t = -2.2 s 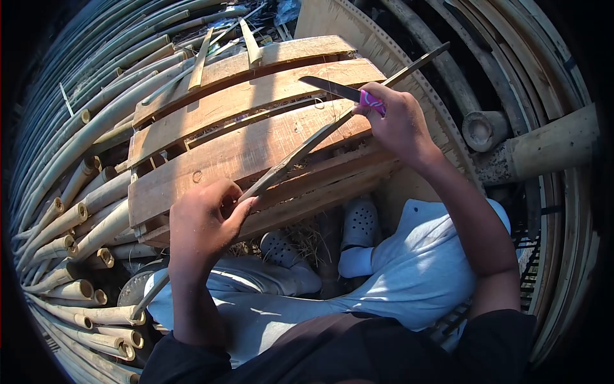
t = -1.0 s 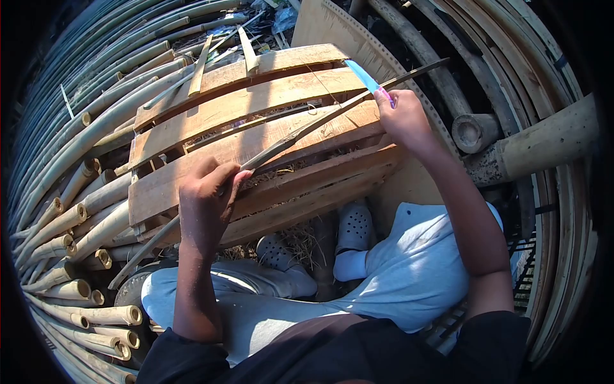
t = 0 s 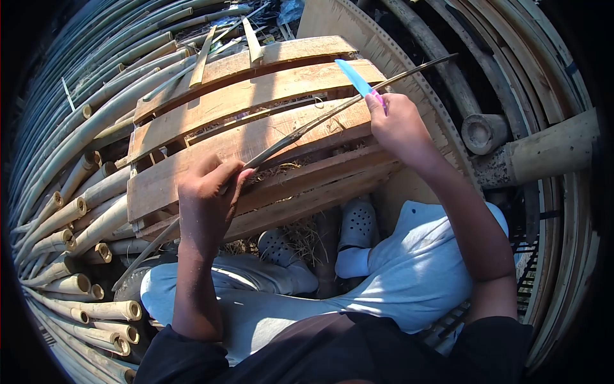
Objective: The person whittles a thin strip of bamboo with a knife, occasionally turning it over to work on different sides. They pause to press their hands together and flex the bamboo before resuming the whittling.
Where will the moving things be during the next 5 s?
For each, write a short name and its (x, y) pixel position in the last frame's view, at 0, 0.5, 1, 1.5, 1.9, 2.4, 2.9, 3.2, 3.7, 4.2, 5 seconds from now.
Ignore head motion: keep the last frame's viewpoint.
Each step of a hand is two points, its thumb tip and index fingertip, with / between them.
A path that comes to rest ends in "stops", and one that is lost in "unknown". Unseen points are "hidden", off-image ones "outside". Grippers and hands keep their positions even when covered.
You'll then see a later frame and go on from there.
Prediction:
knife with pink handle: (367, 91) (372, 90) (342, 116) (351, 103) (342, 109) (362, 93) (325, 128) (320, 128) (356, 100) (329, 123) (363, 98)
right hand: (360, 103)/(368, 123) (374, 101)/(382, 122) (342, 131)/(349, 142) (358, 114)/(361, 133) (342, 127)/(348, 140) (355, 112)/(362, 128) (333, 138)/(342, 150) (333, 134)/(342, 145) (342, 123)/(347, 138) (341, 128)/(350, 147) (353, 121)/(362, 133)

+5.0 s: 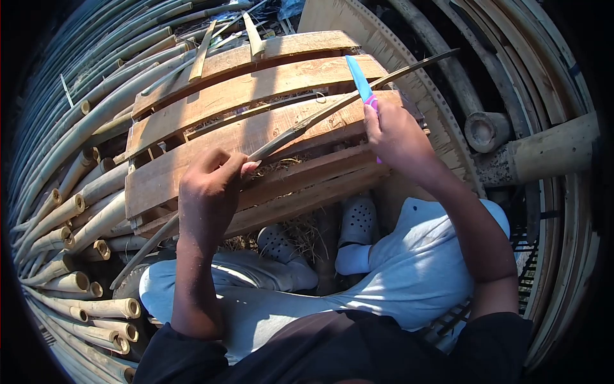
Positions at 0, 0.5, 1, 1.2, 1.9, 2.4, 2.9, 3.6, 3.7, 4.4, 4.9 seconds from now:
long thin bamboo strip: (272, 145) (271, 145) (269, 146) (270, 144) (272, 143) (275, 143) (274, 146) (276, 145) (278, 144) (252, 165) (229, 154)
knife with pink handle: (366, 93) (351, 103) (400, 66) (402, 79) (385, 78) (381, 79) (366, 88) (378, 83) (385, 77) (393, 77) (398, 81)
left hand: (256, 166)/(245, 163) (249, 169)/(239, 159) (248, 169)/(236, 162) (245, 168)/(235, 158) (252, 166)/(240, 162) (253, 167)/(243, 161) (254, 168)/(243, 162) (250, 165)/(246, 158) (251, 165)/(246, 158) (217, 200)/(214, 191) (198, 183)/(194, 174)
right hand: (357, 116)/(365, 128) (359, 113)/(364, 130) (399, 78)/(398, 95) (403, 82)/(402, 99) (381, 84)/(384, 111) (380, 85)/(384, 111) (373, 89)/(374, 113) (382, 81)/(384, 105) (379, 84)/(387, 108) (375, 81)/(381, 99) (380, 82)/(391, 97)

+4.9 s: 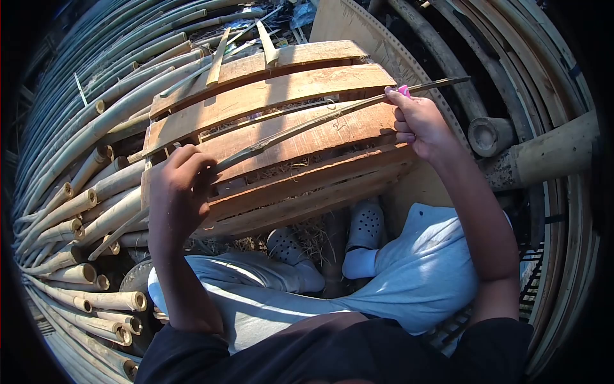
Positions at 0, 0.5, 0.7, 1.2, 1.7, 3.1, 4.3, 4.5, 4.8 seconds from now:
long thin bamboo strip: (245, 154) (258, 155) (245, 145) (222, 126) (219, 111) (240, 104) (195, 99) (190, 102) (175, 128)
knife with pink handle: (402, 88) (376, 77) (371, 44) (337, 27) (306, 42) outside outside outside (275, 30)
left hand: (214, 179)/(211, 170) (254, 166)/(248, 157) (242, 156)/(233, 153) (221, 141)/(211, 142) (211, 124)/(208, 125) (236, 115)/(224, 109) (185, 117)/(185, 118) (184, 114)/(183, 115) (161, 141)/(161, 132)
right hand: (385, 89)/(396, 104) (358, 85)/(373, 103) (360, 55)/(368, 74) (340, 36)/(347, 58) (308, 45)/(323, 62) outside/(356, 8) outside outside (252, 49)/(265, 58)

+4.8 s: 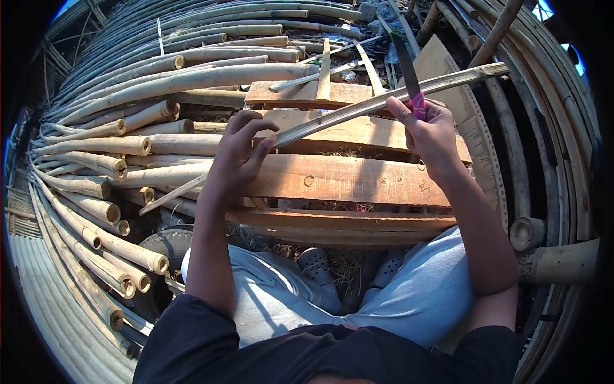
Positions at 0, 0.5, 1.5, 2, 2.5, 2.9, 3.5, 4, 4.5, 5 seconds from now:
long thin bamboo strip: (293, 134) (295, 144) (315, 167) (317, 163) (314, 164) (315, 164) (314, 166) (314, 167) stops
knife with pink handle: (414, 91) (441, 90) (387, 133) (392, 131) (390, 132) (373, 140) (370, 141) (370, 147) (368, 144) (387, 134)
left hand: (270, 139)/(272, 129) (274, 161)/(263, 153) (304, 172)/(294, 168) (303, 170)/(290, 172) (300, 172)/(294, 165) (306, 170)/(292, 171) (303, 174)/(292, 172) (305, 175)/(289, 176) (305, 177)/(293, 178) (307, 180)/(294, 183)
right hand: (392, 100)/(395, 111) (425, 101)/(434, 110) (397, 134)/(403, 148) (394, 136)/(397, 131) (386, 144)/(387, 144) (383, 140)/(385, 142) (377, 151)/(379, 144) (379, 158)/(379, 145) (381, 154)/(381, 147) (382, 152)/(383, 146)

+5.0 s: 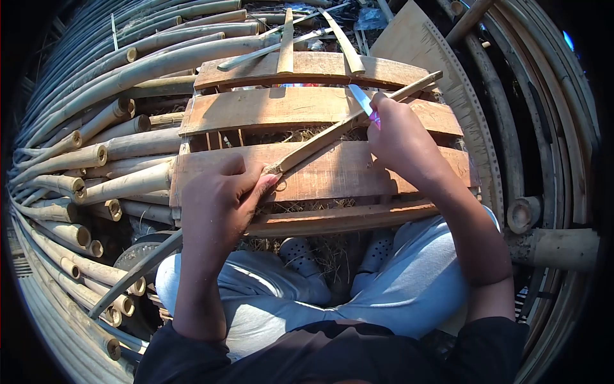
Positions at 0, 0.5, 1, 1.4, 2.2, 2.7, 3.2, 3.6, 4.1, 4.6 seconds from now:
long thin bamboo strip: (283, 165) (291, 165) (291, 169) (290, 171) (292, 172) (293, 178) (293, 175) (294, 175) (295, 175) (296, 180)
knife with pink handle: (369, 109) (361, 120) (343, 136) (338, 136) (347, 128) (328, 152) (342, 133) (335, 142) (318, 155) (314, 162)
left hand: (272, 179)/(257, 184) (278, 184)/(270, 168) (280, 184)/(270, 170) (281, 189)/(270, 175) (282, 191)/(273, 177) (284, 193)/(276, 178) (285, 193)/(275, 180) (287, 193)/(276, 183) (287, 194)/(276, 185) (288, 198)/(280, 185)
right hand: (364, 133)/(365, 124) (372, 135)/(378, 132) (353, 142)/(365, 139) (345, 144)/(358, 143) (340, 149)/(351, 147) (341, 152)/(351, 148) (338, 155)/(350, 152) (333, 161)/(345, 154) (327, 169)/(339, 163) (325, 170)/(337, 157)

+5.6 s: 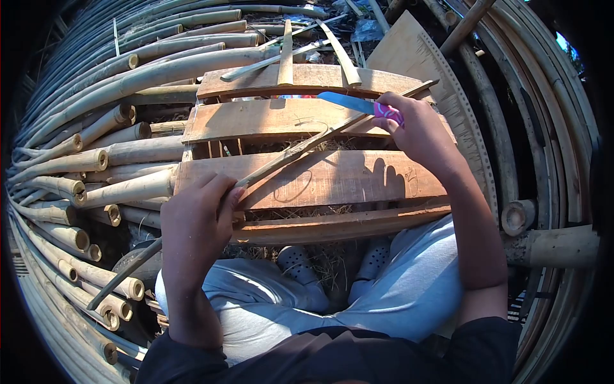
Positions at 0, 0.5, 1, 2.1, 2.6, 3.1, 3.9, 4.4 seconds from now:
knife with pink handle: (369, 108) (401, 99) (370, 110) (379, 104) (380, 104) (375, 109) (371, 107) (350, 120)
left hand: (240, 192)/(231, 189) (251, 179)/(242, 176) (255, 178)/(242, 178) (258, 181)/(248, 176) (257, 180)/(244, 178) (243, 179)/(236, 178) stops
right hand: (377, 122)/(383, 109) (405, 100)/(413, 123) (379, 112)/(388, 132) (378, 111)/(386, 133) (375, 111)/(385, 134) (377, 114)/(387, 136) (377, 111)/(387, 130) (360, 120)/(372, 139)

